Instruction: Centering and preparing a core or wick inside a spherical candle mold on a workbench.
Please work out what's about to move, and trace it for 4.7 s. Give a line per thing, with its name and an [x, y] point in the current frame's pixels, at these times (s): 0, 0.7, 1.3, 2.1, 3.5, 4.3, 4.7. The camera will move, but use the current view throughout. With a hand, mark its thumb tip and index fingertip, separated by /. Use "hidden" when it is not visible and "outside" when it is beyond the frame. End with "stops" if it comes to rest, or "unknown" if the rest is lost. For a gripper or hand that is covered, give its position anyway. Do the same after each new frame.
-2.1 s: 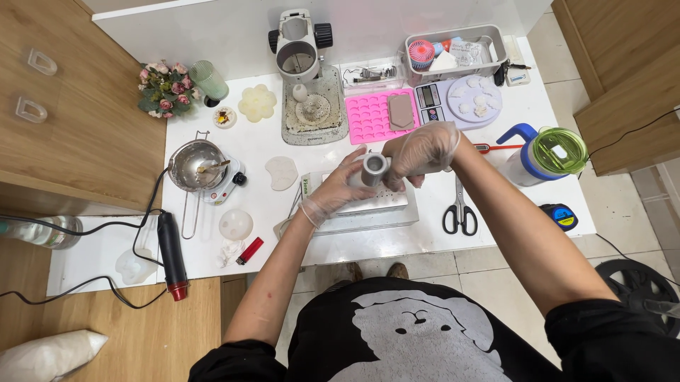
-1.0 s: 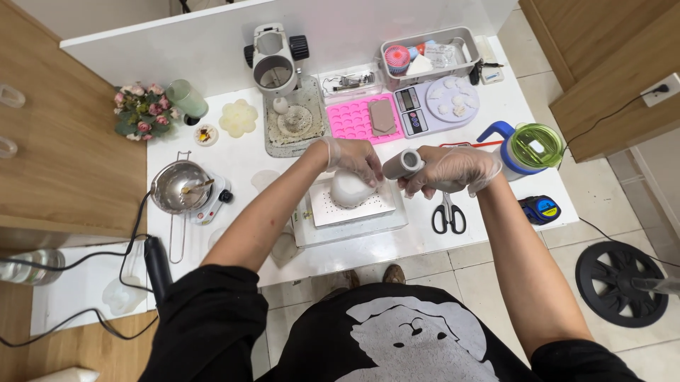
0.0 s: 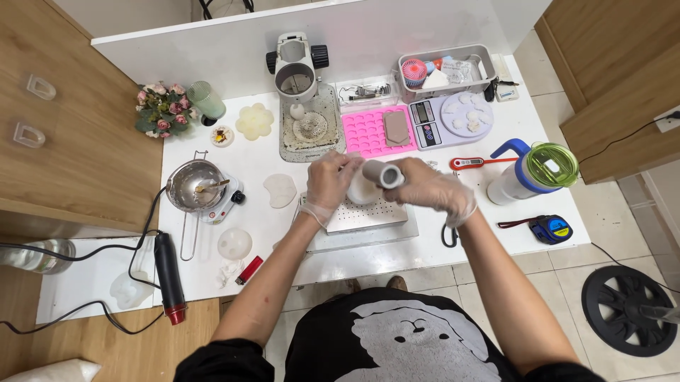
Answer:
gray cylindrical tube tool: [381, 173] [373, 207] [384, 186] [372, 161] [352, 150] stops
white spherical candle mold: [362, 188] [356, 189] [357, 202] [361, 195] stops
left hand: [360, 163]/[356, 160] [343, 168]/[341, 170] [364, 184]/[367, 184] [363, 175]/[360, 181] [342, 184]/[347, 176] stops
right hand: [387, 197]/[382, 186] [372, 224]/[367, 205] [381, 213]/[383, 203] [377, 187]/[368, 183] [349, 176]/[348, 166] stops

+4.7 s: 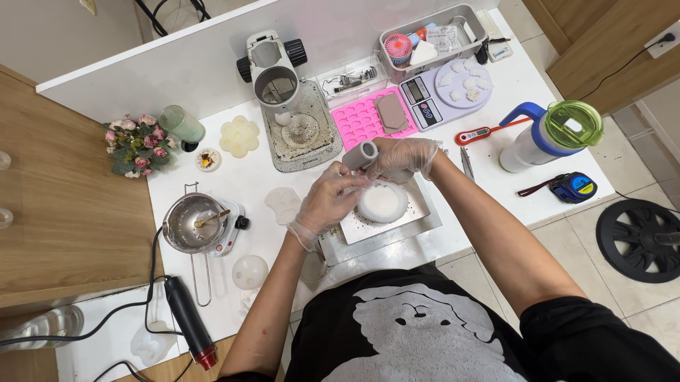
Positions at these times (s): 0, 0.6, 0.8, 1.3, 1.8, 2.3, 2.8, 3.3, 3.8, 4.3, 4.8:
gray cylindrical tube tool: [360, 155] [360, 156] [360, 156] [361, 155] [361, 155] [361, 154] [361, 155] [361, 155] [360, 154] [380, 142] [408, 179]
left hand: [360, 194]/[365, 183] [368, 194]/[366, 190] [367, 191]/[365, 189] [368, 191]/[364, 186] [368, 193]/[361, 188] [368, 192]/[360, 187] [366, 195]/[361, 194] [364, 199]/[364, 185] [366, 201]/[361, 189] [367, 195]/[362, 185] [354, 181]/[354, 173]
right hand: [367, 183]/[356, 174] [369, 186]/[357, 177] [369, 185]/[357, 177] [367, 186]/[354, 174] [370, 185]/[355, 175] [371, 185]/[360, 177] [367, 185]/[358, 177] [367, 186]/[354, 174] [367, 183]/[354, 172] [379, 175]/[373, 167] [415, 209]/[403, 200]

